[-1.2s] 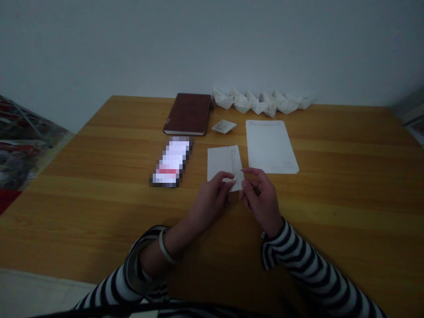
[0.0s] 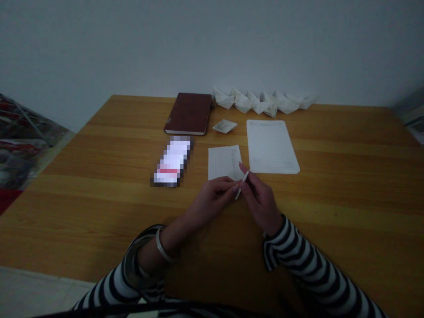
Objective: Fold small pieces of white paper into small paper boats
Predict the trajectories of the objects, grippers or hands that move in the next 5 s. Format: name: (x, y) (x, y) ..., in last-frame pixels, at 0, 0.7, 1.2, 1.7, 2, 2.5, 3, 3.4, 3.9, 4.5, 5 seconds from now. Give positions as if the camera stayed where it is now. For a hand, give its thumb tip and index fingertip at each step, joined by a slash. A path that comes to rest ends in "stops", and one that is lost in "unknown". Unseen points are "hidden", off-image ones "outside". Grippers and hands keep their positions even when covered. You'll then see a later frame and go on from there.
small white paper boat: (242, 185) (238, 184) (232, 186) (235, 182) (241, 185) (238, 185) (238, 185) (239, 184) (238, 184) (233, 182) (234, 180)
left hand: (241, 190)/(249, 196) (238, 192)/(247, 182) (235, 182)/(229, 178) (237, 187)/(239, 183) (240, 189)/(244, 178) (236, 186)/(234, 194) (234, 186)/(240, 182) (238, 184)/(239, 182) (238, 186)/(243, 179) (235, 185)/(237, 185) (232, 182)/(234, 181)
right hand: (242, 184)/(239, 164) (239, 190)/(238, 165) (240, 188)/(238, 186) (239, 183)/(239, 187) (244, 180)/(241, 188) (242, 185)/(234, 178) (242, 187)/(235, 177) (242, 186)/(236, 178) (243, 187)/(236, 171) (240, 187)/(232, 176) (292, 228)/(265, 253)

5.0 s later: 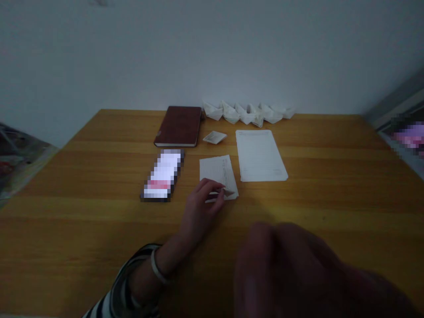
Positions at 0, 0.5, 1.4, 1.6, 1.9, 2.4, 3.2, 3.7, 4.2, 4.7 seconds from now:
left hand: (223, 193)/(225, 192) (223, 195)/(226, 193) (226, 197)/(229, 192) (226, 196)/(228, 193) (216, 185)/(215, 185) (222, 197)/(229, 188) (220, 195)/(225, 194) (224, 208)/(230, 199) (223, 200)/(228, 200) (226, 204)/(236, 197)

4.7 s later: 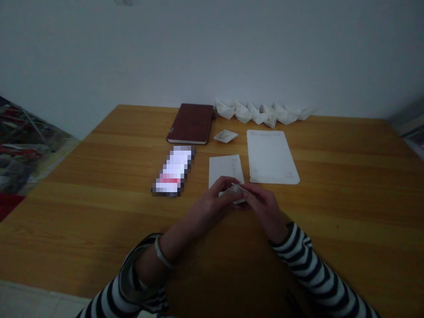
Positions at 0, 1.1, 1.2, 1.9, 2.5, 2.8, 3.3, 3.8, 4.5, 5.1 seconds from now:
small white paper boat: (234, 193) (241, 190) (244, 191) (237, 191) (236, 195) (234, 197) (236, 194) (235, 194) (233, 195) (242, 184)
left hand: (235, 204)/(246, 197) (240, 198)/(244, 180) (241, 197)/(246, 184) (233, 197)/(231, 195) (231, 197)/(231, 196) (231, 200)/(231, 196) (233, 193)/(231, 191) (228, 194)/(233, 195) (226, 191)/(231, 191) (236, 192)/(237, 180)
right hand: (242, 192)/(238, 188) (249, 190)/(248, 193) (252, 190)/(249, 195) (241, 195)/(240, 188) (241, 197)/(241, 195) (239, 199)/(240, 200) (241, 193)/(243, 193) (236, 197)/(231, 189) (241, 192)/(232, 186) (242, 189)/(252, 182)

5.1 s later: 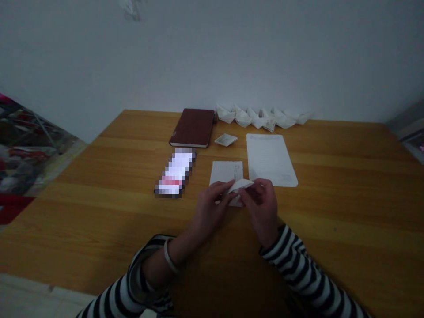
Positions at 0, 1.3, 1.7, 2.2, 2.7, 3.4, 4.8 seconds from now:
small white paper boat: (240, 185) (250, 188) (250, 187) (246, 186) stops
small white paper boat: (226, 140) (226, 140) (231, 140) (241, 173) (245, 176) (242, 177) (240, 177)
left hand: (235, 194)/(237, 182) (221, 135)/(224, 126) (228, 139)/(228, 136) (233, 181)/(237, 160) (238, 184)/(238, 166) stops
right hand: (241, 191)/(250, 184) (250, 184)/(247, 194) (249, 184)/(246, 193) (242, 188)/(239, 194) (245, 186)/(243, 196) (244, 190)/(243, 199) (245, 189)/(242, 195)

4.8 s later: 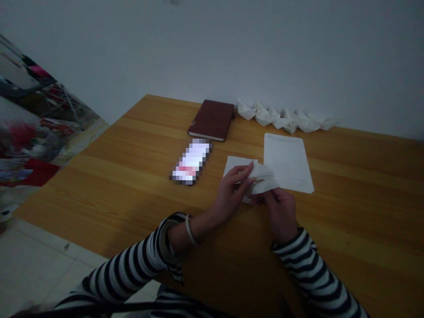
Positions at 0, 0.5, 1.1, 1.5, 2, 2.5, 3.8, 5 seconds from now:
small white paper boat: (264, 185) (267, 182) (265, 178) (240, 139) (238, 143) stops
small white paper boat: (261, 174) (266, 179) (265, 175) (239, 138) (238, 142) stops
small lined paper sheet: (235, 166) (235, 166) (235, 166) (235, 166) (235, 166) (243, 174) (263, 181) (256, 187)
left hand: (254, 180)/(258, 164) (260, 188)/(265, 172) (262, 186)/(263, 167) (242, 144)/(240, 132) (241, 204)/(249, 196) (234, 192)/(244, 189) (252, 205)/(256, 185) (242, 181)/(252, 187)
right hand: (260, 187)/(255, 192) (261, 188)/(257, 195) (263, 185)/(257, 191) (263, 185)/(255, 180) (265, 184)/(259, 182) (260, 186)/(254, 182) (269, 186)/(263, 188) (268, 191)/(262, 193)

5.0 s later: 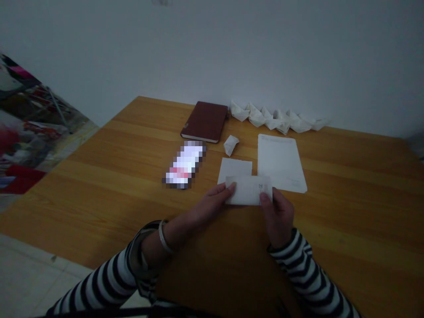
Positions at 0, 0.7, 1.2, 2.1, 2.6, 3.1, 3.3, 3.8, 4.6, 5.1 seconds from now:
small lined paper sheet: (248, 191) (249, 193) (248, 191) (241, 191) (251, 184) (247, 186) (251, 183) (237, 171) (262, 180) (254, 187)
left hand: (236, 184)/(246, 189) (236, 185)/(244, 190) (236, 186)/(242, 190) (246, 198)/(239, 183) (230, 173)/(233, 181) (243, 195)/(234, 205) (246, 193)/(239, 206) (238, 185)/(234, 194) (241, 186)/(235, 197) (238, 183)/(236, 191)
right hand: (262, 193)/(257, 195) (260, 192)/(262, 204) (261, 189)/(267, 187) (254, 190)/(253, 198) (266, 184)/(268, 196) (258, 189)/(257, 197) (242, 195)/(245, 210) (286, 179)/(277, 179) (264, 184)/(264, 182) (262, 186)/(263, 173)

